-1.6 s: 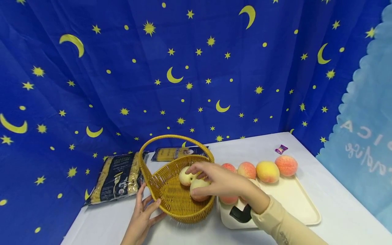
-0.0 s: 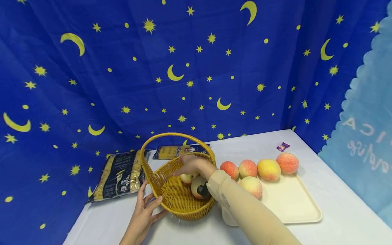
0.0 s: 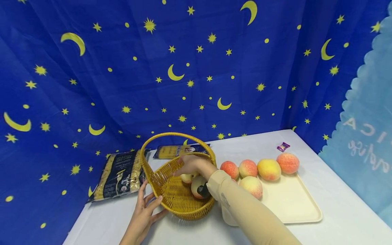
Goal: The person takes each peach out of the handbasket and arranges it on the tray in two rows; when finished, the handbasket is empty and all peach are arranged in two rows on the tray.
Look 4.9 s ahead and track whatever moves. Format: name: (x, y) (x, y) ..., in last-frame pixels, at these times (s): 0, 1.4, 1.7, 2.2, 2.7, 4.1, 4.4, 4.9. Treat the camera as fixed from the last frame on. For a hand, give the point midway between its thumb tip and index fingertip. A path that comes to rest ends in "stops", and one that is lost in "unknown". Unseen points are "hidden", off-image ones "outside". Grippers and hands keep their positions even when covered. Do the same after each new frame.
pale yellow peach with red speckles: (188, 176) (186, 178) (185, 178) (179, 176) (172, 173) (201, 172) (219, 165) (257, 159)
right hand: (173, 169) (178, 175) (178, 177) (171, 177) (165, 173) (193, 172) (212, 165) (252, 156)

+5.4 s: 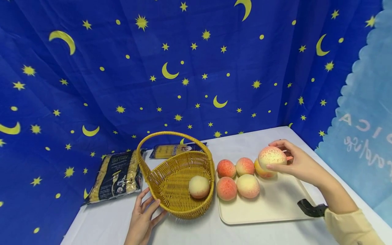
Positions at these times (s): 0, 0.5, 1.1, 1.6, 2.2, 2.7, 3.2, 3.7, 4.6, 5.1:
pale yellow peach with red speckles: (272, 159) (279, 168) (278, 179) (274, 184) (270, 184) stops
right hand: (267, 156) (276, 164) (276, 176) (272, 181) (270, 181) (270, 181) (273, 173) (254, 169) (182, 186) (181, 186)

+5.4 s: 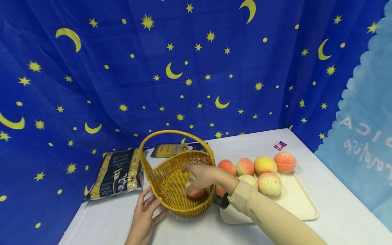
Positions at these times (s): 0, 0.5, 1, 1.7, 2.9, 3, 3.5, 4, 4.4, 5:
pink and cream peach: (195, 188) (191, 188) (189, 187) (186, 187) (179, 188) stops
right hand: (180, 183) (176, 180) (183, 183) (178, 185) (176, 189) stops

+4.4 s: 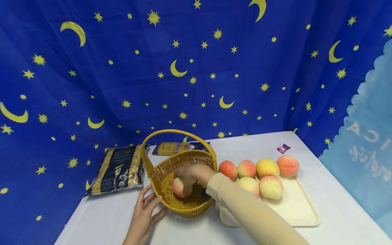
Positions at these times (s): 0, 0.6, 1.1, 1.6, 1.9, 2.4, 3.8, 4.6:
pink and cream peach: (182, 186) (182, 187) (183, 186) (209, 178) (236, 169) (274, 164) (295, 180) (295, 184)
right hand: (177, 189) (177, 188) (179, 190) (207, 180) (234, 172) (272, 163) (295, 178) (294, 183)

